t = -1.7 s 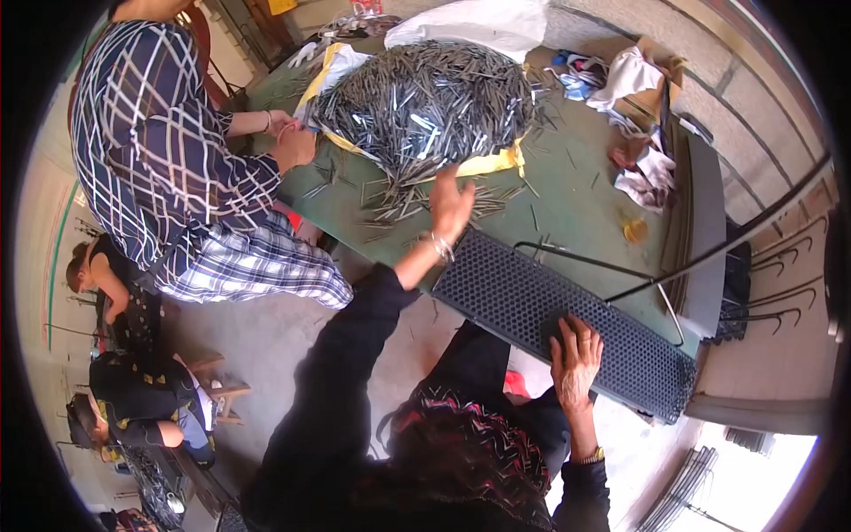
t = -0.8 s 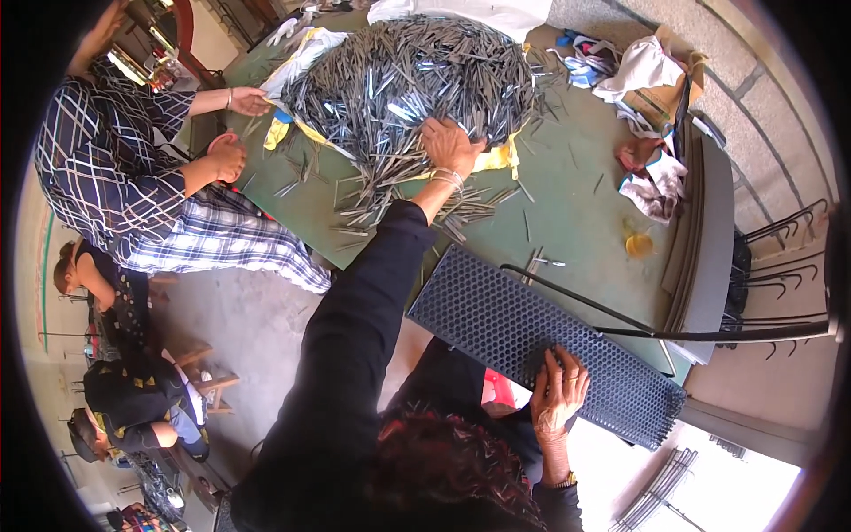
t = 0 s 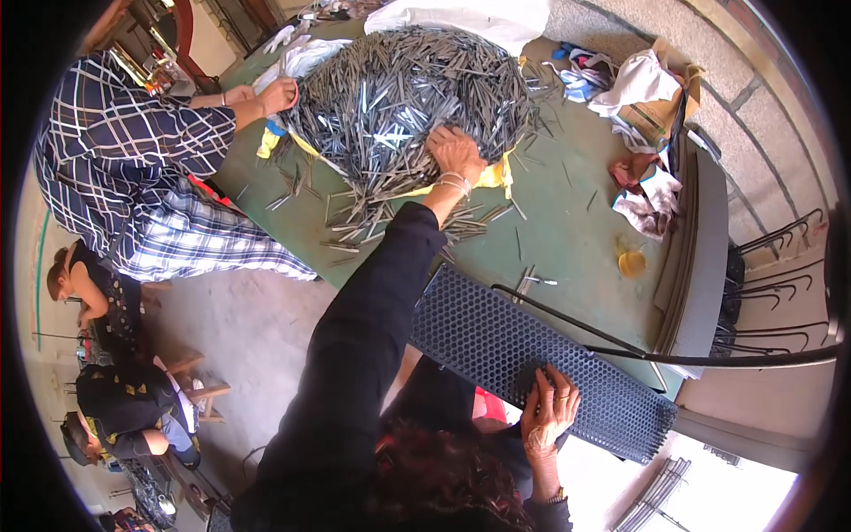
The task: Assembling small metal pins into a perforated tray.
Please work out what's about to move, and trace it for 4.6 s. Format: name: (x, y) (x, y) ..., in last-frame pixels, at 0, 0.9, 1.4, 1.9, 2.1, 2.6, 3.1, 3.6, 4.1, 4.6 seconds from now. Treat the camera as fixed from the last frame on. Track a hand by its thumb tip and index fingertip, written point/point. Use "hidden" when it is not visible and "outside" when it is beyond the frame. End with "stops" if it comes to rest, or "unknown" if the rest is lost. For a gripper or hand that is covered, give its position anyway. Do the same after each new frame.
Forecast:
bundle of thin metal pins: hidden hidden hidden hidden (442, 144) (418, 138) (421, 148) (427, 167) (429, 191) (422, 207)
left hand: (480, 165)/(450, 141) (461, 148)/(452, 133) (469, 152)/(451, 135) (469, 155)/(455, 135) (471, 154)/(454, 136) (435, 140)/(427, 131) (434, 146)/(439, 145) (436, 157)/(440, 162) (447, 204)/(435, 189) (443, 214)/(424, 194)
right hand: (540, 389)/(542, 374) (542, 389)/(543, 374) (546, 383)/(548, 370) (548, 382)/(548, 368) (546, 379)/(545, 364) (460, 193)/(462, 179) (442, 168)/(445, 152) (453, 160)/(450, 150) (409, 178)/(435, 161) (421, 178)/(417, 186)

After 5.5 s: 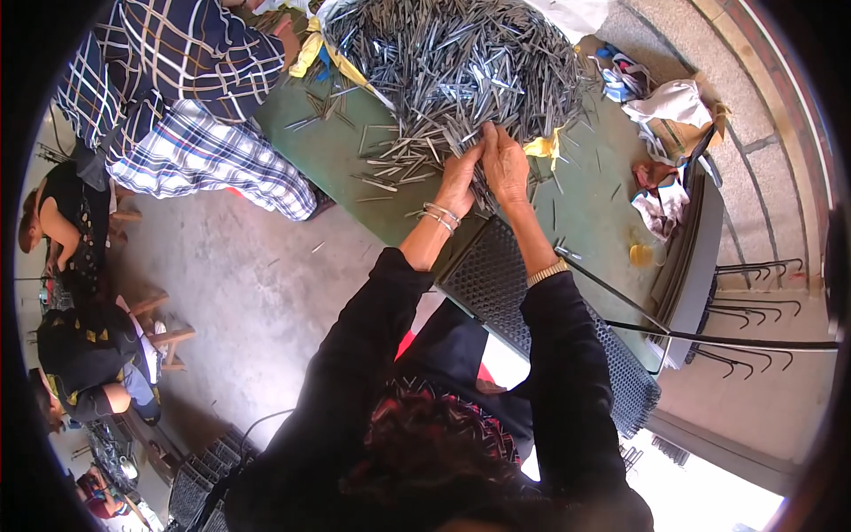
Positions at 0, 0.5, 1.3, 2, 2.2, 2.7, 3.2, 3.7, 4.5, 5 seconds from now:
bundle of thin metal pins: (473, 157) (483, 151) (491, 149) (487, 159) (473, 180) (473, 188) (467, 182) (443, 181) (470, 185) (529, 327)
left hand: (480, 138)/(487, 139) (494, 131)/(498, 134) (514, 142)/(512, 140) (496, 178)/(485, 171) (485, 192)/(474, 172) (486, 201)/(477, 181) (476, 163)/(482, 159) (465, 188)/(457, 182) (480, 154)/(476, 161) (547, 332)/(539, 336)
right hand: (486, 126)/(486, 136) (512, 117)/(493, 128) (538, 159)/(503, 149) (462, 163)/(517, 133) (468, 166)/(468, 172) (494, 161)/(486, 160) (485, 156)/(486, 153) (544, 204)/(539, 171) (599, 330)/(596, 324) (600, 310)/(597, 304)

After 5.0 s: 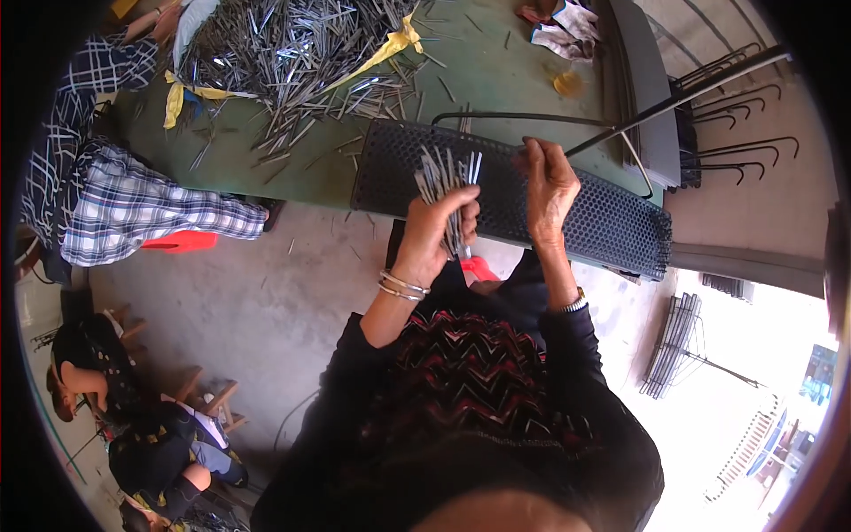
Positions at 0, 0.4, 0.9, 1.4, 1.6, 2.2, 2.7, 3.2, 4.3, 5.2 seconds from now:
bundle of thin metal pins: (449, 194) (465, 212) (469, 209) (465, 196) (457, 188) (457, 176) (460, 180) (466, 182) (477, 193) (438, 202)
left hand: (473, 190)/(468, 199) (489, 213)/(484, 223) (493, 213)/(487, 223) (490, 194)/(489, 200) (483, 185)/(480, 194) (482, 175)/(477, 190) (487, 181)/(482, 193) (492, 182)/(488, 194) (503, 197)/(498, 207) (465, 205)/(460, 213)
right hand: (533, 145)/(529, 141) (509, 142)/(512, 137) (510, 147)/(507, 151) (507, 170)/(505, 174) (538, 130)/(535, 133) (516, 108)/(515, 105) (501, 114)/(500, 108) (508, 123)/(513, 116) (518, 121)/(520, 119) (476, 165)/(485, 165)

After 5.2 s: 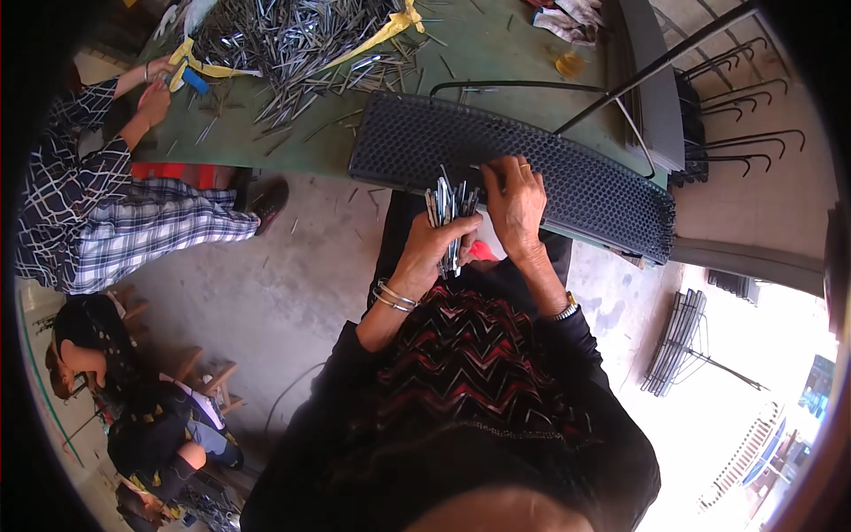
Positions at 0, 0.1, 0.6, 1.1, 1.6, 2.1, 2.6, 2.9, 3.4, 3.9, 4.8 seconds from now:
bundle of thin metal pins: (451, 215) (452, 216) (494, 217) (504, 216) (506, 213) (509, 203) (505, 205) (504, 208) (498, 202) (500, 199) (503, 194)
left hand: (478, 220)/(474, 226) (478, 218)/(473, 224) (521, 226)/(515, 236) (533, 227)/(524, 231) (535, 220)/(528, 225) (537, 207)/(530, 218) (533, 207)/(523, 217) (536, 210)/(530, 218) (524, 200)/(521, 209) (528, 196)/(524, 202) (533, 188)/(534, 192)
right hand: (487, 170)/(497, 170) (491, 169)/(497, 169) (554, 136)/(562, 136) (532, 128)/(536, 121) (567, 140)/(566, 140) (547, 130)/(549, 126) (543, 165)/(543, 162) (543, 175)/(544, 169) (541, 133)/(544, 129) (534, 131)/(542, 131) (552, 167)/(549, 166)

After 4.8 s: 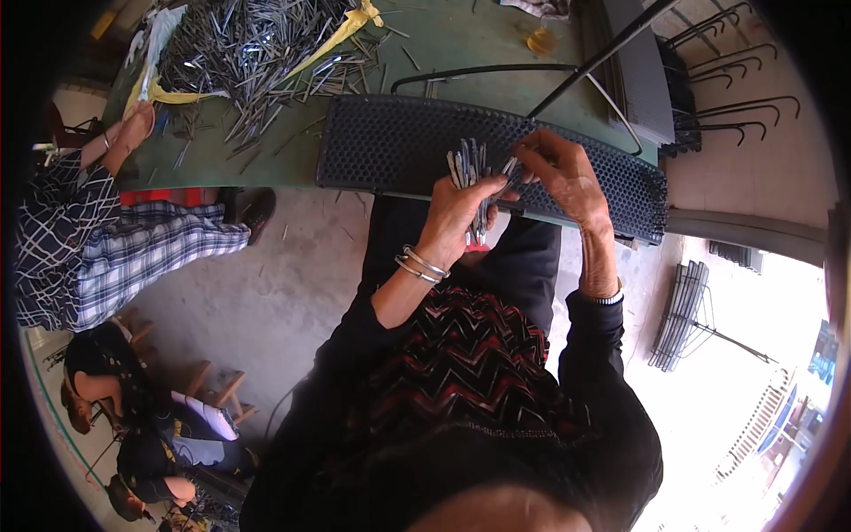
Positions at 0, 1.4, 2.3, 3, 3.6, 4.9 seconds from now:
bundle of thin metal pins: (473, 186) (478, 195) (489, 227) (393, 264) (407, 271) (452, 273)
left hand: (503, 178)/(506, 181) (509, 189)/(505, 199) (528, 224)/(523, 230) (429, 264)/(434, 263) (443, 272)/(440, 275) (489, 279)/(485, 278)
right hand: (522, 154)/(519, 153) (518, 112)/(519, 100) (528, 194)/(525, 193) (484, 155)/(486, 150) (478, 158)/(480, 153) (510, 164)/(507, 151)

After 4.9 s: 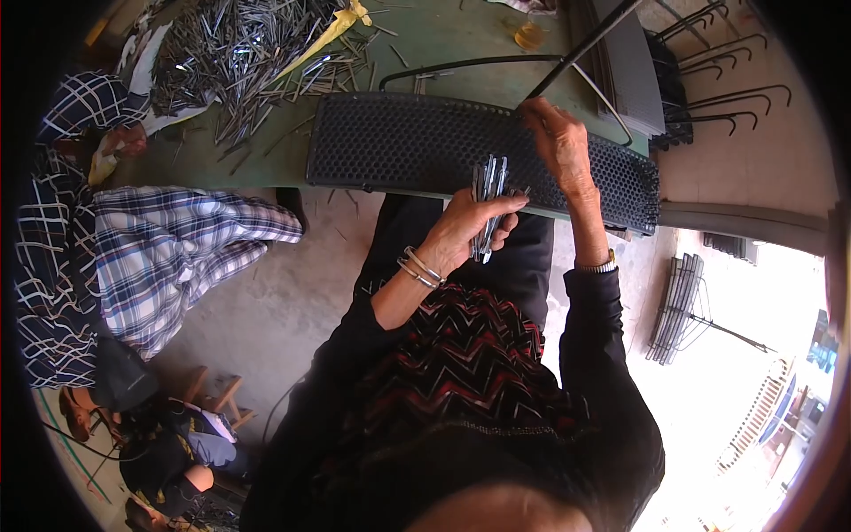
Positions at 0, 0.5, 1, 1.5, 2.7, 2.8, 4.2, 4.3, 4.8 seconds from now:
bundle of thin metal pins: (488, 202) (520, 194) (549, 200) (589, 228) (585, 196) (586, 199) (598, 206) (596, 203) (602, 182)
left hand: (522, 203)/(517, 206) (554, 195)/(545, 199) (583, 202)/(582, 205) (618, 231)/(613, 232) (613, 201)/(603, 205) (615, 203)/(605, 207) (618, 186)/(621, 190) (615, 181)/(618, 185) (629, 166)/(625, 164)
right hand: (531, 115)/(528, 104) (557, 114)/(560, 106) (601, 149)/(596, 148) (618, 151)/(620, 147) (607, 134)/(609, 126) (613, 144)/(615, 136) (633, 137)/(634, 131) (630, 141)/(630, 135) (644, 152)/(633, 138)

